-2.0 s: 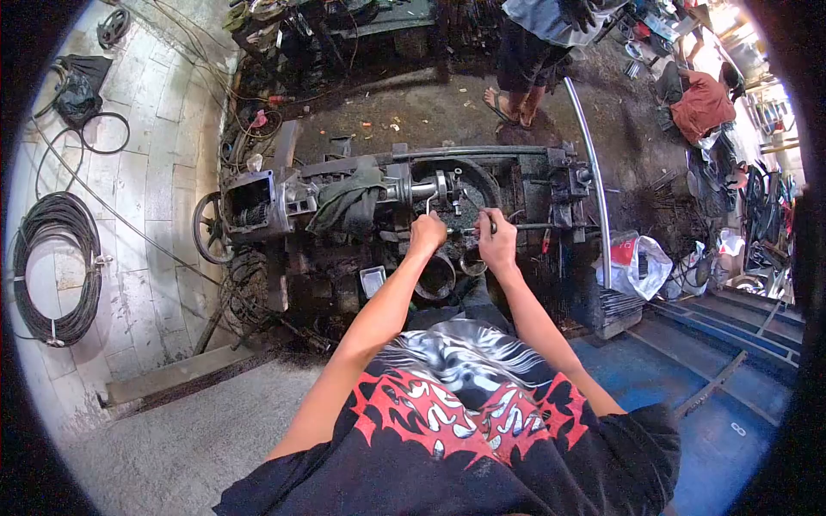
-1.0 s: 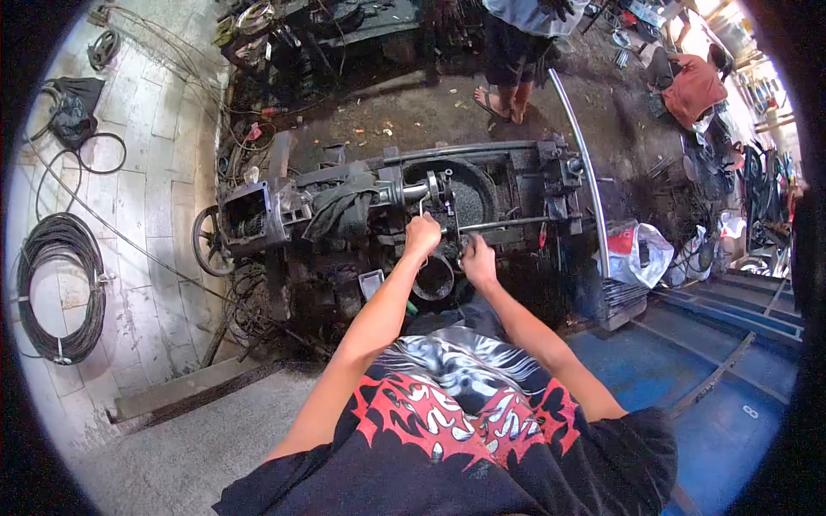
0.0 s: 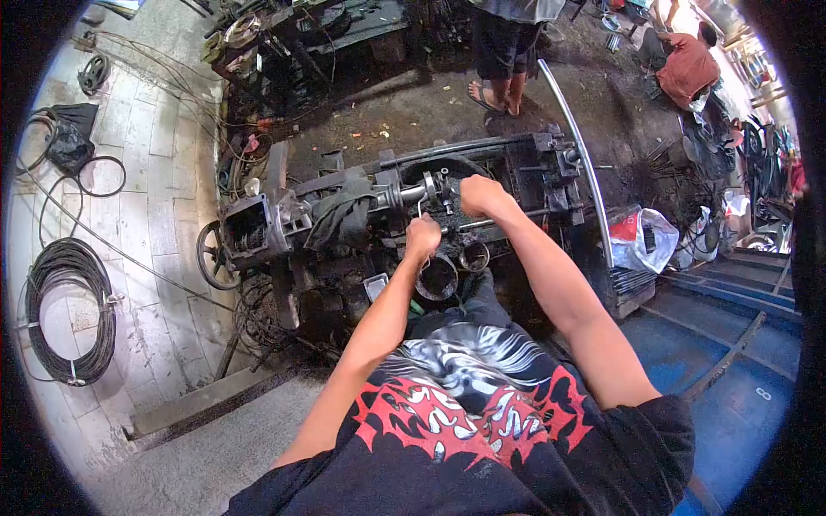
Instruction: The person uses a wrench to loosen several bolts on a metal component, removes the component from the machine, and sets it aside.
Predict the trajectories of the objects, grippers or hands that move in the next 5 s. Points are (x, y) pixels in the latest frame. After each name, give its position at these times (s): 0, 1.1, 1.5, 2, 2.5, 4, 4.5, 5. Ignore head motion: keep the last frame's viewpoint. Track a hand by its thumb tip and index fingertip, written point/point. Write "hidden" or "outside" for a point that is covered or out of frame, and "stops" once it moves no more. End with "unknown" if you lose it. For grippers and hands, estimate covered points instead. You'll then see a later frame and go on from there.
straight steel wrench: (462, 191) (459, 228) (464, 193) (452, 200) (468, 211) (466, 200) (460, 185) (452, 202)
right hand: (472, 204)/(473, 201) (463, 241)/(464, 234) (471, 204)/(471, 202) (453, 219)/(454, 211) (476, 222)/(473, 216) (476, 212)/(469, 202) (469, 195)/(469, 192) (451, 228)/(460, 203)

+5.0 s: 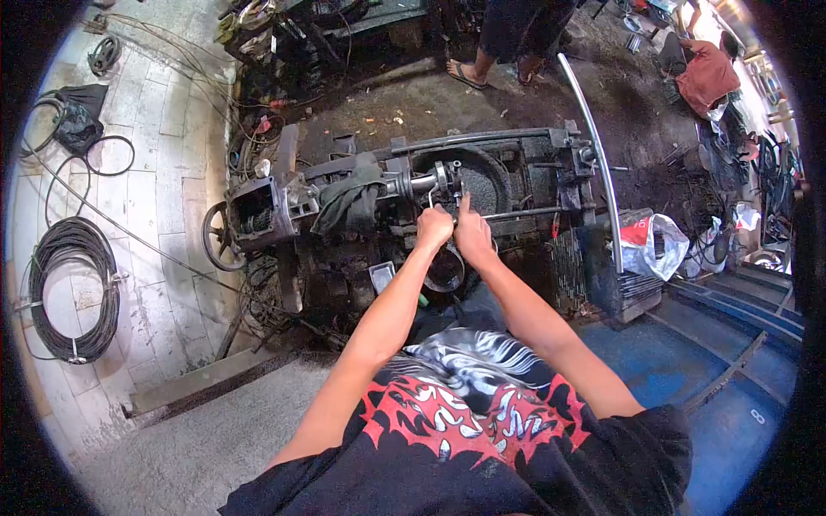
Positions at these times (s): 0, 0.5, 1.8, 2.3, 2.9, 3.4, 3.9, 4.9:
silver offset ring wrench: (432, 205) (431, 205) (430, 205) (424, 204) (412, 185) (427, 165) (420, 163) (421, 170)
straight steel wrench: (463, 193) (481, 216) (465, 191) stops
left hand: (440, 202)/(438, 217) (439, 203)/(440, 221) (446, 210)/(429, 215) (431, 204)/(425, 216) (427, 186)/(417, 193) (433, 184)/(415, 172) (428, 180)/(403, 166) (432, 185)/(397, 171)
right hand: (461, 220)/(471, 195) (486, 233)/(484, 219) (458, 212)/(469, 194) (467, 215)/(469, 193) stops

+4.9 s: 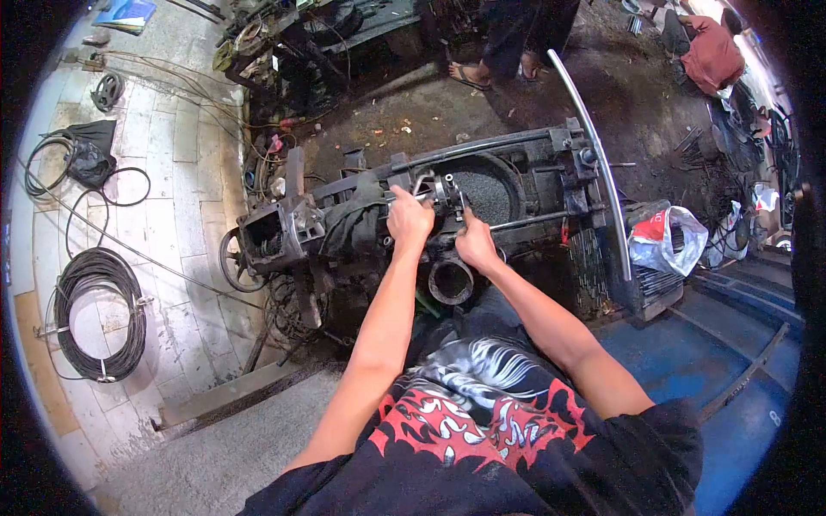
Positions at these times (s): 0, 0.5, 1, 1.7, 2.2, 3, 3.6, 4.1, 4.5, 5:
left hand: (429, 203)/(393, 192) (429, 197)/(392, 184) (431, 202)/(392, 187) (428, 197)/(392, 197) (427, 197)/(390, 198) (435, 207)/(404, 208) (431, 200)/(410, 211) (434, 200)/(426, 210) stops

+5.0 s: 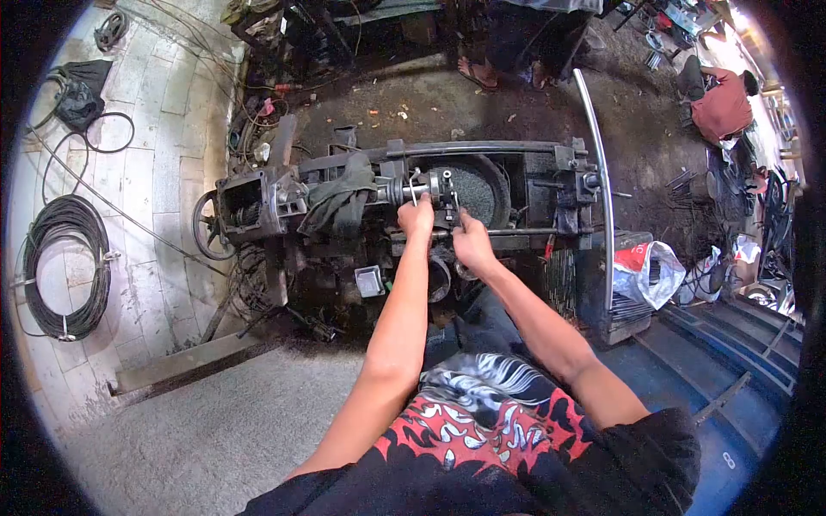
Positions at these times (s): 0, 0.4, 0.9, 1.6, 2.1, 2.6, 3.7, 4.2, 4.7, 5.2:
straight steel wrench: (460, 210) (455, 200) (455, 207) (453, 200) (449, 206) (451, 201) (455, 213) (455, 198) (453, 179) (458, 210)
right hand: (461, 226)/(458, 207) (459, 216)/(454, 215) (455, 221)/(448, 208) (455, 211)/(445, 212) (445, 204)/(452, 206) (445, 202)/(447, 205) (457, 229)/(460, 213) (457, 206)/(460, 206) (459, 191)/(465, 201) (458, 222)/(461, 209)

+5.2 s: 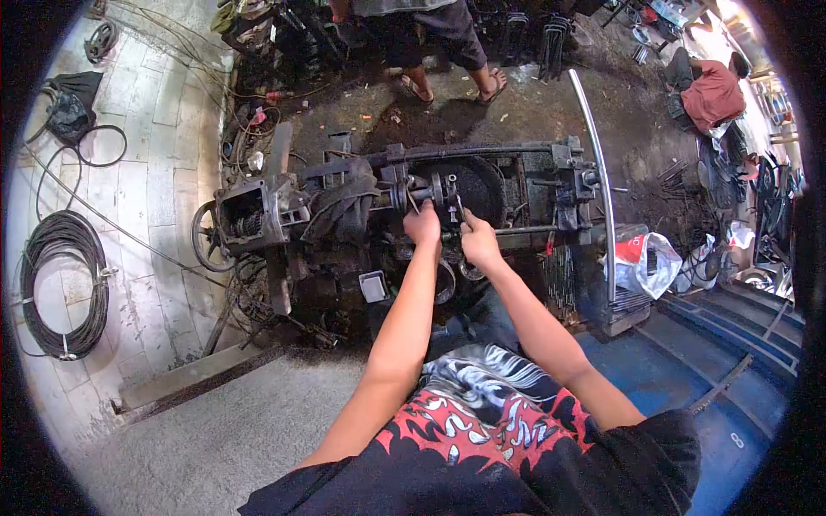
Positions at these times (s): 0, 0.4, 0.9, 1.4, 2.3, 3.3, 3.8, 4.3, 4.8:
silver offset ring wrench: (413, 201) (411, 196) (412, 195) (414, 200) (411, 199) (410, 191) (412, 194) (412, 197) (416, 220)
left hand: (427, 201)/(426, 207) (429, 198)/(426, 206) (428, 194)/(426, 209) (429, 193)/(426, 208) (425, 195)/(428, 205) (430, 196)/(430, 201) (432, 196)/(433, 210) (424, 199)/(427, 215) (419, 224)/(417, 238)
right hand: (463, 224)/(464, 210) (461, 217)/(456, 211) (461, 215)/(449, 211) (460, 214)/(448, 212) (462, 215)/(450, 214) (462, 216)/(447, 212) (458, 218)/(450, 218) (462, 218)/(450, 214) (462, 220)/(454, 212)

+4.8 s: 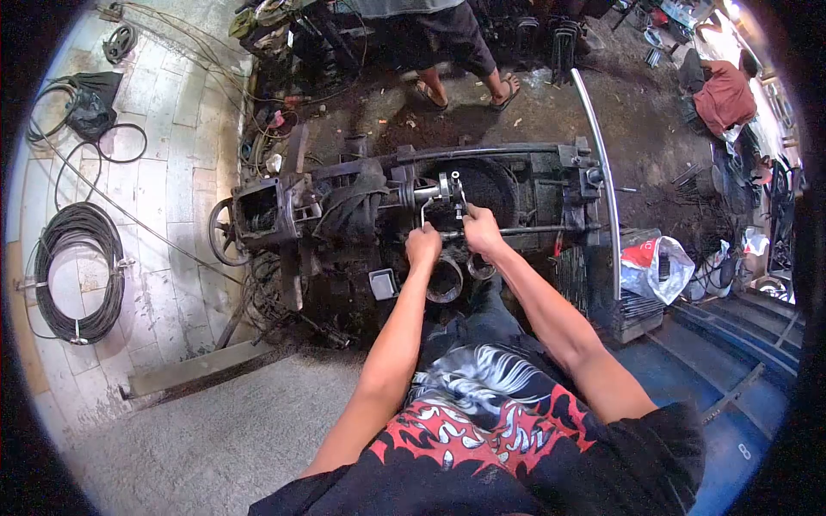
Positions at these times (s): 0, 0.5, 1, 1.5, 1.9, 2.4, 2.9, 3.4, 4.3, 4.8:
silver offset ring wrench: (423, 218) (428, 215) (426, 216) (422, 213) (427, 206) (432, 203) (437, 213) (426, 220) stops
left hand: (426, 222)/(425, 235) (434, 218)/(431, 229) (432, 226)/(423, 228) (426, 227)/(421, 226) (429, 223)/(425, 223) (431, 214)/(433, 224) (438, 216)/(442, 222) (434, 226)/(431, 225) (435, 220)/(426, 225) (434, 215)/(433, 229)

